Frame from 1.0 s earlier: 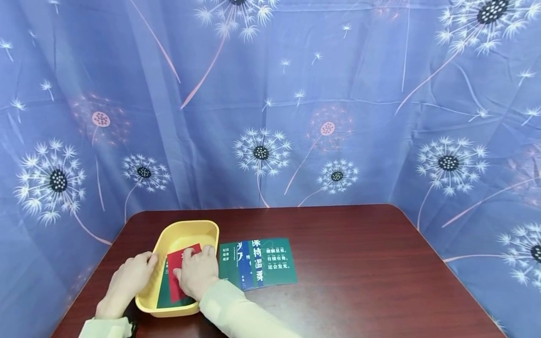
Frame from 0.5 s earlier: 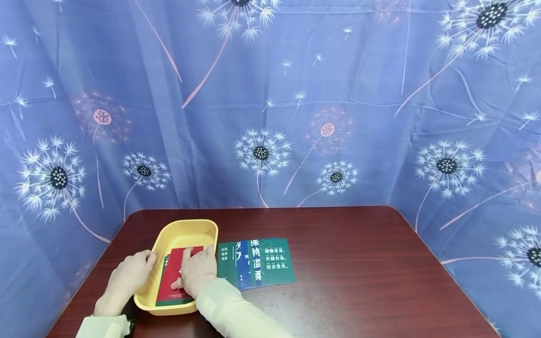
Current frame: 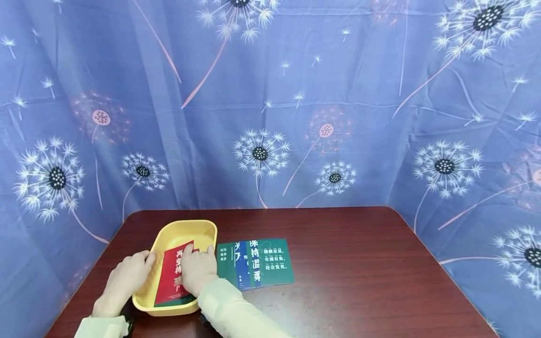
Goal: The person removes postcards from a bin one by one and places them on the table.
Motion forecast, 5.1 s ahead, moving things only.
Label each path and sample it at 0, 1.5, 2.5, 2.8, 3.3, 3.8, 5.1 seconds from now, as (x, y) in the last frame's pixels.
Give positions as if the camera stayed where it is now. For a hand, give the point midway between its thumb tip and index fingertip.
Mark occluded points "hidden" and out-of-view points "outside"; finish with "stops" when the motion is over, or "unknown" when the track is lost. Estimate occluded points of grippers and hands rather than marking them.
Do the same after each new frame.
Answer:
red postcard with white text: (176, 274) (195, 242) (269, 246) (280, 253) (281, 258) (283, 261) (284, 263)
right hand: (185, 264) (208, 236) (279, 239) (289, 247) (292, 254) stops

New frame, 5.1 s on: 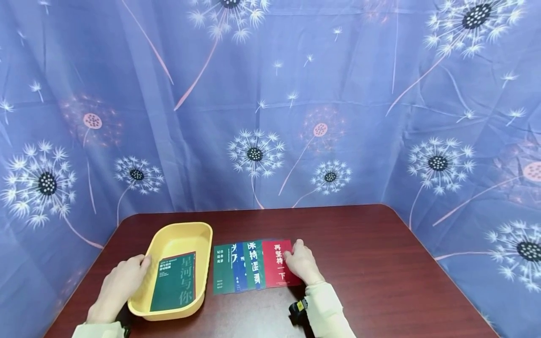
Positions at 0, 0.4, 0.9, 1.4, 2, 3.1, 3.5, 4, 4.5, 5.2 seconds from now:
green postcard with large outlined characters: (174, 281) (174, 281) (174, 281) (174, 281) (171, 283) (173, 276) (173, 272) (184, 249) (219, 235) (278, 242)
right hand: (292, 252) (283, 247) (243, 249) (193, 251) (177, 262) (184, 259) (186, 269) (190, 244) (228, 225) (288, 228)

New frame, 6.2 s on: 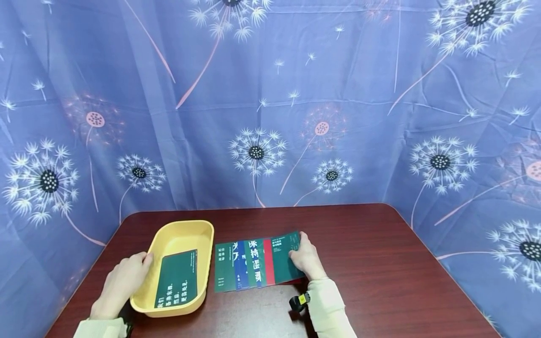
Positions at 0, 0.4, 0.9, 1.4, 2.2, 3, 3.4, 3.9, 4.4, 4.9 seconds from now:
right hand: (299, 240) (299, 242) (300, 245) (300, 246) (288, 240) (209, 244) (184, 262) (175, 272) (179, 268) (180, 264)

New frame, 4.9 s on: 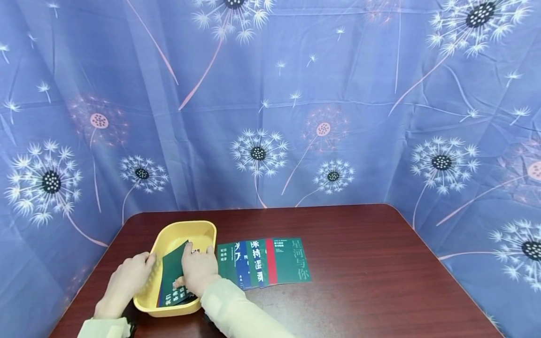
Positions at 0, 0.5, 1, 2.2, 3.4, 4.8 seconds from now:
green postcard with sideways white text: (177, 275) (176, 272) (183, 259) (278, 244) (298, 258) (299, 261)
right hand: (183, 265) (183, 262) (190, 245) (286, 232) (310, 246) (311, 253)

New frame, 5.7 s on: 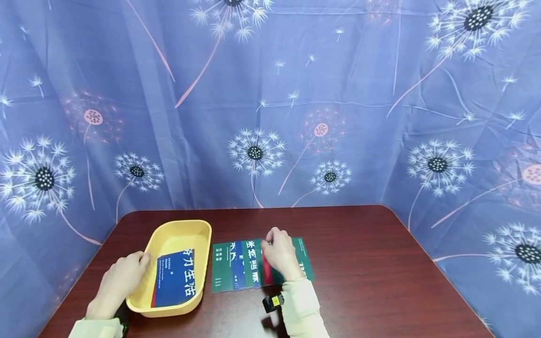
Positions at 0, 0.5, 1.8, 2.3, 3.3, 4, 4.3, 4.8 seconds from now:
blue postcard with white text: (174, 278) (174, 278) (173, 278) (172, 277) (171, 273) (192, 241) (217, 234) (267, 233)
right hand: (267, 243) (228, 251) (172, 268) (176, 270) (181, 257) (202, 230) (230, 219) (279, 218)

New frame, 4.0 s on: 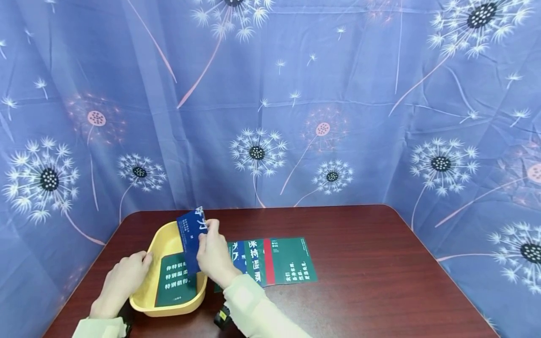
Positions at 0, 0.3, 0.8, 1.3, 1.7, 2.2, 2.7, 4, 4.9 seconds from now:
blue postcard with white text: (194, 241) (219, 234) (269, 233) (296, 245) (299, 252) (302, 257) stops
right hand: (204, 229) (232, 219) (281, 218) (308, 230) (311, 239) (313, 243) (313, 246) (306, 233) (245, 234)

